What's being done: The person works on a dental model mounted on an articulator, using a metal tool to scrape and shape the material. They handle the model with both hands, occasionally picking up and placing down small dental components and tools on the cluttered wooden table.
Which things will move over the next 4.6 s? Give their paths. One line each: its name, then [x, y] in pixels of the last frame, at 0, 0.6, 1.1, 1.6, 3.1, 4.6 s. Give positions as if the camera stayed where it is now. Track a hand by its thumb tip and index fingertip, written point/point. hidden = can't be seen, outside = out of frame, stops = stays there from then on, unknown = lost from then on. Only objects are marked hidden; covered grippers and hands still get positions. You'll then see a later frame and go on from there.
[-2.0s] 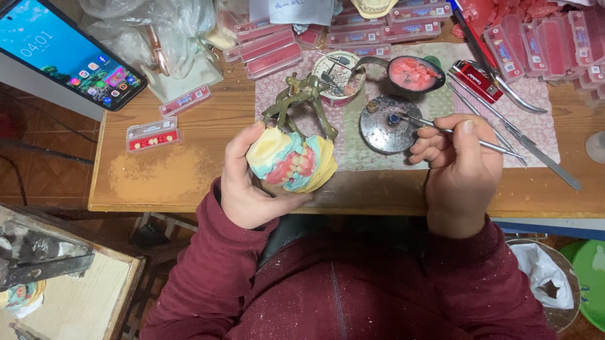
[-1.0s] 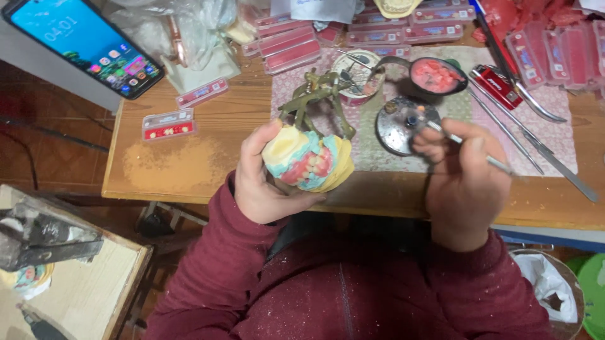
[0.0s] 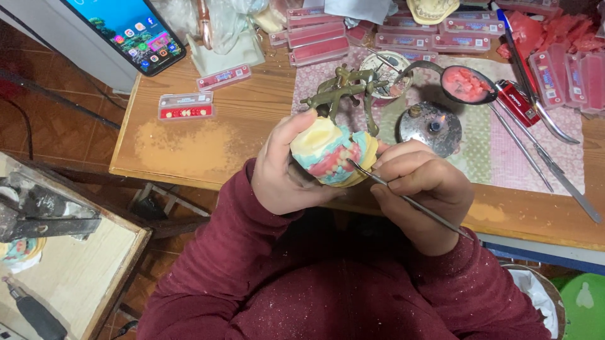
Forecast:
metal wax carving tool: [408, 198] [420, 191] [410, 194] [409, 193] [411, 192] [394, 206]
right hand: [373, 187]/[399, 189] [377, 187]/[401, 186] [378, 184]/[403, 184] [378, 182]/[403, 185] [385, 170]/[404, 179] [365, 192]/[388, 192]

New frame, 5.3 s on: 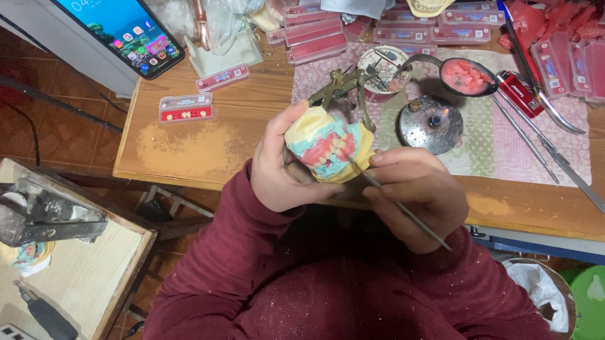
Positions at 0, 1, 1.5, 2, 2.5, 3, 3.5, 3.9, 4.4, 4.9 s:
metal wax carving tool: [399, 205] [537, 115] [527, 113] [525, 108] [520, 101] [496, 128] [493, 127] [494, 128] [418, 171] [412, 176]
right hand: [363, 193]/[383, 192] [535, 103]/[516, 89] [519, 102]/[508, 90] [519, 100]/[505, 89] [538, 95]/[511, 88] [523, 118]/[490, 118] [521, 119]/[490, 118] [521, 121]/[490, 119] [436, 170]/[407, 170] [426, 179]/[399, 177]

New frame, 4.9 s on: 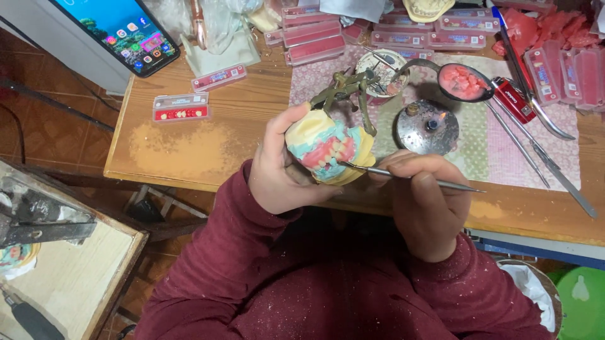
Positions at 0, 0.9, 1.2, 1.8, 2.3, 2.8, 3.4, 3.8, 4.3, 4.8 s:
dental model on articulator: [330, 140] [329, 138] [329, 138] [328, 134] [331, 134] [330, 133] [324, 135] [341, 178] [343, 194] [260, 163]
metal wax carving tool: [411, 178] [412, 166] [413, 161] [395, 193] [384, 199] [441, 190] [517, 178] [438, 153] [428, 218] [425, 152]
round metal spirit burner: [426, 128] [426, 128] [426, 128] [426, 128] [426, 128] [426, 128] [426, 128] [426, 128] [426, 128] [438, 121]
left hand: [340, 188]/[302, 107] [336, 192]/[304, 105] [339, 190]/[304, 106] [342, 182]/[303, 103] [343, 181]/[305, 102] [340, 180]/[301, 102] [326, 192]/[298, 101] [318, 228]/[327, 130] [337, 209]/[330, 135] [252, 173]/[247, 115]
right hand: [425, 181]/[398, 178] [433, 166]/[404, 165] [433, 164]/[403, 156] [383, 185]/[382, 168] [359, 191]/[368, 172] [422, 179]/[417, 167] [508, 159]/[489, 134] [378, 216]/[431, 162] [364, 236]/[435, 198] [401, 207]/[424, 186]

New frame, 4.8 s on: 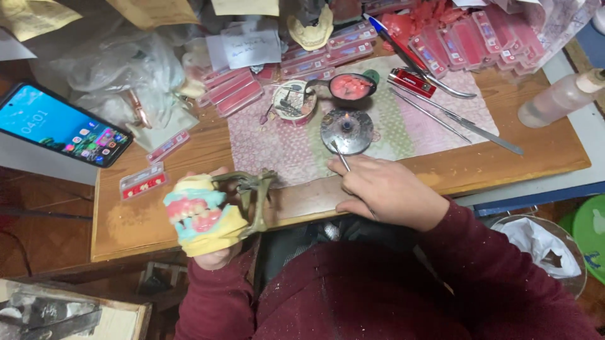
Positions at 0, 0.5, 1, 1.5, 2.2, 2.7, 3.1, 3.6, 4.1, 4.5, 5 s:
dental model on articulator: [213, 213] [223, 218] [226, 211] [220, 210] [184, 207] [107, 256] outside outside outside [129, 271] [202, 198]
metal wax carving tool: [343, 159] [399, 160] [404, 116] [424, 118] [398, 128] [407, 133] stops
round metal spirit burner: [347, 130] [349, 110] [350, 112] [350, 122] stops
clear case of denture teeth on red wax: [143, 181] [143, 181] [143, 181] [143, 181] [143, 181] [143, 181] [143, 181] [143, 181] [145, 192] [212, 194] [379, 181]
left hand: [202, 224]/[194, 177] [227, 207]/[203, 178] [239, 247]/[206, 174] [224, 246]/[202, 175] [190, 246]/[193, 195] [109, 299]/[109, 233] outside outside outside [175, 271]/[75, 265] [226, 204]/[166, 184]
right hand: [340, 211]/[352, 187] [373, 171]/[381, 157] [382, 129]/[391, 110] [421, 141]/[405, 109] [399, 134]/[400, 129] [323, 240]/[314, 210] [226, 264]/[211, 213] [144, 286]/[112, 284] [160, 202]/[158, 196] [230, 208]/[233, 198] [395, 196]/[398, 184]

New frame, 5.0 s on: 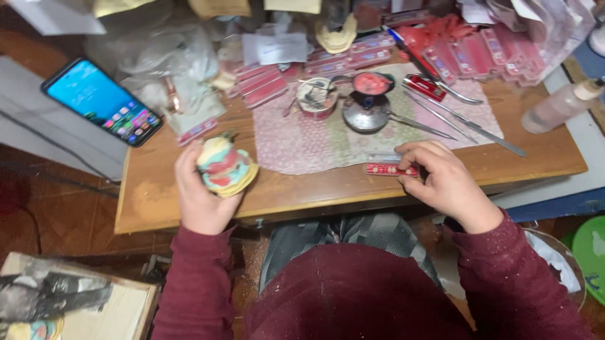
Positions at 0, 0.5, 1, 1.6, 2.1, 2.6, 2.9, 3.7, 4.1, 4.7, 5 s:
dental model on articulator: [227, 166] [222, 163] [221, 162] [218, 161] [219, 164] [222, 165] [225, 167] [225, 166] [223, 167] [108, 220] [31, 303]
clear case of denture teeth on red wax: [389, 164] [393, 165] [387, 165] [388, 164] [384, 165] [405, 144] hidden hidden hidden hidden hidden
left hand: [246, 177]/[198, 147] [240, 172]/[194, 145] [241, 170]/[193, 144] [239, 168]/[194, 150] [240, 171]/[194, 153] [242, 175]/[194, 149] [244, 178]/[198, 152] [243, 178]/[199, 152] [240, 178]/[197, 154] [143, 221]/[70, 226] [76, 300]/outside
right hand: [404, 178]/[408, 167] [402, 167]/[397, 145] [408, 175]/[392, 161] [404, 189]/[380, 163] [404, 192]/[374, 162] [422, 158]/[401, 147] [397, 57]/[389, 47] [366, 67]/[341, 61] [365, 67]/[341, 58] [339, 200]/[321, 174] [251, 247]/[239, 188]

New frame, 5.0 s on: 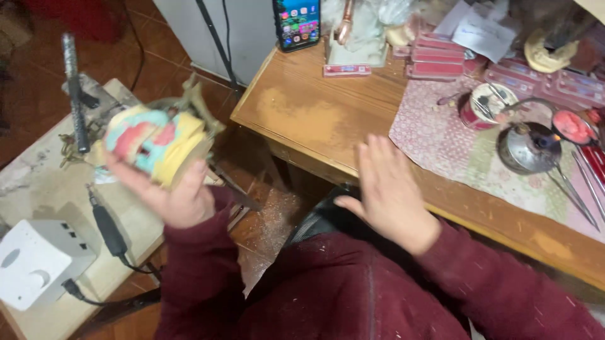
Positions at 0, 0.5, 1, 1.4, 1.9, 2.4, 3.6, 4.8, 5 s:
dental model on articulator: [161, 140] [171, 197] [298, 161] [384, 156] [417, 181] [454, 183] [487, 209] [471, 219] [436, 200]
metal wax carving tool: [571, 195] [571, 195] [571, 195] [571, 195] [562, 188] [603, 196] stops
small purple-tipped metal tool: [449, 98] [449, 98] [449, 98] [449, 98] [449, 98] [449, 98] [446, 90] [506, 91] [506, 91]
left hand: [197, 160]/[103, 134] [209, 217]/[123, 172] [315, 203]/[264, 124] [389, 193]/[357, 114] [398, 200]/[409, 139] [454, 223]/[438, 134] [434, 91]/[428, 88] [446, 248]/[529, 180] [411, 236]/[467, 170]
right hand: [339, 203]/[365, 144] [230, 159]/[217, 110] [405, 202]/[393, 191] [587, 216]/outside [576, 207]/[573, 213] [566, 213]/[584, 212] [456, 229]/[531, 182] [441, 226]/[508, 189] [421, 206]/[472, 173]

